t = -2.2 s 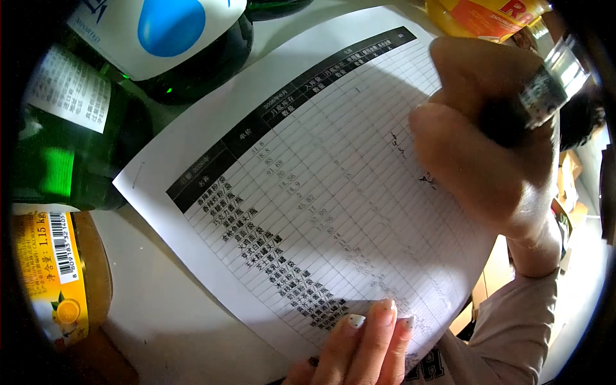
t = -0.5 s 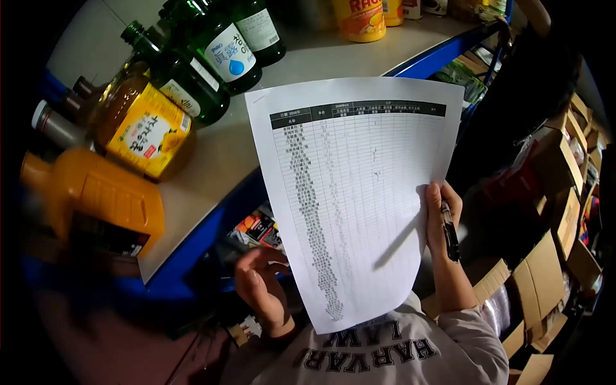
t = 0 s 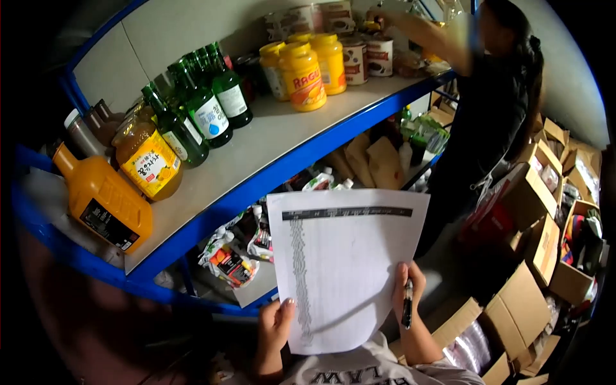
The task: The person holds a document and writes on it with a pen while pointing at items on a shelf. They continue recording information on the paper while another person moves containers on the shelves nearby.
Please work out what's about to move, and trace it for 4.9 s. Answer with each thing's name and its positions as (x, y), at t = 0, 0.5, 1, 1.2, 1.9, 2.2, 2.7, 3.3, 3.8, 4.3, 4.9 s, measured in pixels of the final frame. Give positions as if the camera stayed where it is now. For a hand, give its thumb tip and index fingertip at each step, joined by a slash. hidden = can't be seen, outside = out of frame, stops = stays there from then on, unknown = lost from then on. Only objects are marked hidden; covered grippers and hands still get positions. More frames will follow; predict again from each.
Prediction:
stapled white inventory sheets: (342, 265) (346, 277) (310, 288) (314, 288) (304, 287) (290, 282) (274, 282) (280, 284) (293, 280) (306, 277) (333, 288)
black and clear pen: (408, 302) (411, 314) (383, 335) (386, 334) (390, 336) (446, 332) (399, 343) (385, 332) (397, 330) (419, 325) (435, 327)
left hand: (291, 301)/(291, 315) (293, 314)/(292, 328) (260, 313)/(263, 321) (268, 315)/(266, 321) (270, 316)/(272, 312) (262, 309)/(265, 308) (248, 313)/(251, 309) (255, 315)/(256, 311) (264, 309)/(265, 303) (271, 303)/(272, 301) (294, 306)/(294, 302)
right hand: (402, 263)/(399, 276) (405, 279)/(399, 291) (377, 296)/(376, 308) (377, 296)/(380, 307) (377, 294)/(375, 299) (435, 310)/(450, 291) (432, 345)/(411, 352) (423, 295)/(409, 317) (436, 299)/(429, 323) (450, 311)/(427, 315) (448, 321)/(432, 312)

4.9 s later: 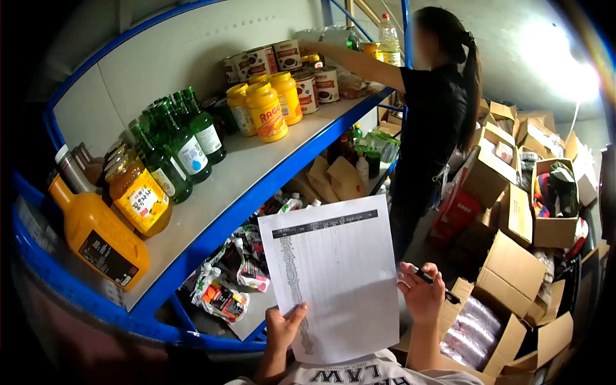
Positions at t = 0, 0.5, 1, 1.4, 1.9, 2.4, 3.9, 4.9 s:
stapled white inventory sheets: (334, 279) (346, 283) (325, 286) (327, 280) (338, 282) (362, 280) (406, 333) (398, 364)
black and clear pen: (433, 283) (443, 292) (421, 282) (422, 293) (430, 289) (433, 293) (462, 331) (490, 335)
left hand: (304, 304)/(302, 302) (317, 307)/(314, 303) (299, 310)/(295, 308) (298, 305)/(295, 303) (313, 308)/(309, 304) (336, 306)/(331, 301) (385, 353)/(379, 344) (345, 384)/(345, 379)
right hand: (441, 275)/(425, 271) (449, 275)/(428, 296) (434, 268)/(412, 277) (411, 281)/(409, 277) (419, 280)/(416, 276) (415, 292)/(414, 285) (447, 326)/(443, 328) (479, 325)/(473, 321)

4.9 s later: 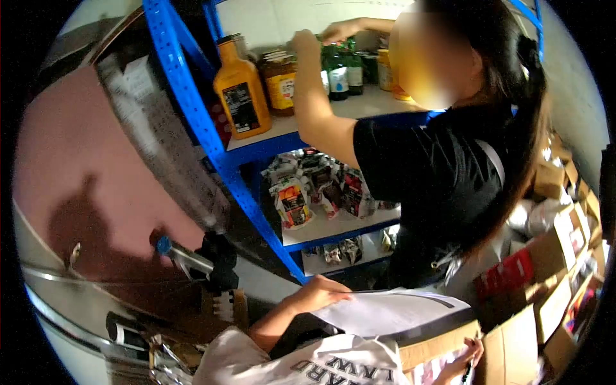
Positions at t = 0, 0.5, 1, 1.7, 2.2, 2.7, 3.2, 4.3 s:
stapled white inventory sheets: (395, 312) (343, 294) (355, 277) (227, 255) (227, 253) (227, 252) (231, 245) (248, 250)
black and clear pen: (469, 368) (402, 344) (410, 316) (283, 294) (252, 301) (266, 287) (235, 283) (231, 260)
left hand: (345, 299)/(350, 293) (300, 303)/(299, 299) (306, 291)/(307, 288) (199, 271)/(203, 276) (200, 272)/(203, 274) (200, 271)/(204, 277) (201, 267)/(204, 274) (215, 272)/(218, 273)
right hand: (469, 347)/(467, 343) (394, 324)/(393, 318) (394, 296)/(386, 294) (299, 296)/(277, 303) (247, 306)/(255, 303) (263, 285)/(269, 284) (254, 290)/(245, 285) (231, 293)/(224, 287)

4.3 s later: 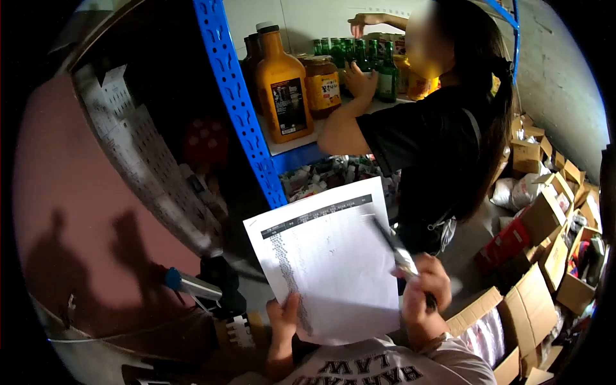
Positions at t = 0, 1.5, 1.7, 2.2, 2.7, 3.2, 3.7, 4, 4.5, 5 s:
stapled white inventory sheets: (329, 260) (323, 260) (311, 243) (332, 194) (326, 196) (317, 194) (310, 173) (319, 159) (308, 174) (316, 179)
black and clear pen: (402, 258) (424, 270) (410, 284) (419, 250) (404, 215) (334, 154) (338, 141) (350, 131) (340, 144) (344, 141)
left hand: (295, 295)/(295, 296) (286, 292)/(289, 294) (278, 273)/(282, 273) (299, 222)/(305, 225) (304, 230)/(310, 228) (297, 233)/(310, 240) (312, 216)/(317, 210) (332, 191)/(334, 185) (315, 216)/(316, 207) (316, 229)/(321, 213)
right hand: (409, 292)/(411, 286) (438, 292)/(435, 280) (447, 276)/(430, 279) (461, 221)/(441, 248) (440, 197)/(397, 202) (321, 137)/(315, 152) (332, 122)/(325, 144) (346, 115)/(336, 134) (331, 130)/(324, 145) (333, 129)/(326, 144)

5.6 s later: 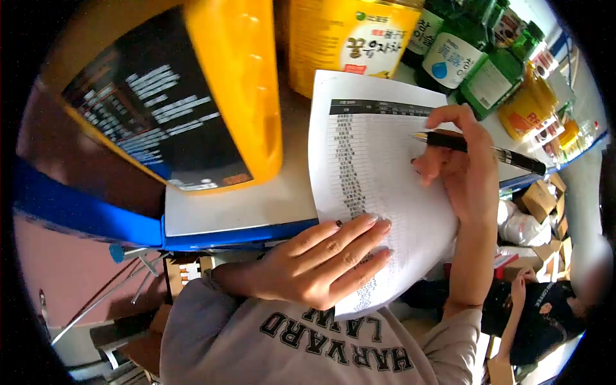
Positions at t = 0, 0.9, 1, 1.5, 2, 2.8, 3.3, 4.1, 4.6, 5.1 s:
stapled white inventory sheets: (383, 183) (396, 149) (398, 149) (388, 140) (388, 139) (402, 131) (405, 124) (414, 135) (417, 162) (408, 232)
black and clear pen: (481, 149) (476, 117) (477, 118) (473, 123) (475, 126) (485, 124) (488, 125) (488, 122) (490, 172) (473, 265)
left hand: (363, 264)/(378, 251) (385, 238)/(395, 225) (366, 234)/(381, 222) (374, 232)/(359, 196) (372, 214)/(365, 189) (419, 210)/(410, 180) (430, 204)/(411, 178) (349, 276)/(345, 253) (369, 223)/(368, 220) (373, 272)/(367, 274)
right hand: (465, 114)/(435, 128) (429, 124)/(445, 145) (449, 109)/(451, 145) (451, 111)/(442, 124) (452, 113)/(448, 133) (444, 130)/(469, 143) (446, 130)/(470, 140) (484, 106)/(465, 131) (509, 157)/(475, 159) (463, 224)/(454, 229)

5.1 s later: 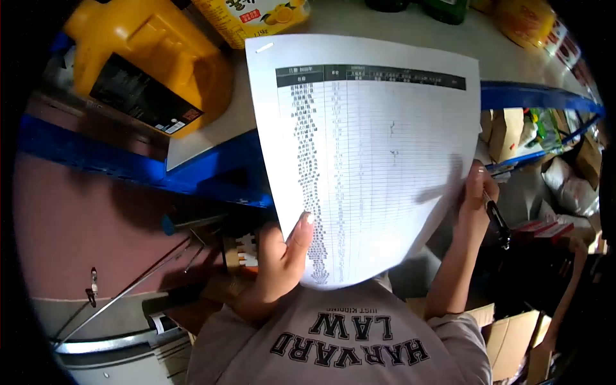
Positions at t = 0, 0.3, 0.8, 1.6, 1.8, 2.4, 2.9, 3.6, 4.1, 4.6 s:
stapled white inventory sheets: (364, 154) (407, 116) (391, 84) (464, 149) (476, 143) (449, 123) (453, 124) (476, 136) (453, 154) (412, 187)
black and clear pen: (494, 214) (500, 218) (490, 212) (388, 303) (402, 306) (389, 279) (388, 278) (410, 297) outside outside
left hand: (321, 203)/(328, 209) (325, 206)/(328, 214) (331, 169)/(341, 164) (366, 235)/(370, 240) (366, 233)/(372, 231) (358, 238)/(365, 238) (356, 240)/(361, 237) (363, 245)/(366, 242) (364, 218)/(358, 228) (310, 222)/(323, 251)
right hand: (473, 153)/(466, 162) (489, 175)/(492, 184) (430, 230)/(457, 190) (387, 303)/(370, 293) (379, 327)/(379, 284) (372, 306)/(366, 260) (376, 303)/(365, 261) (404, 325)/(387, 285) outside (354, 382)/outside

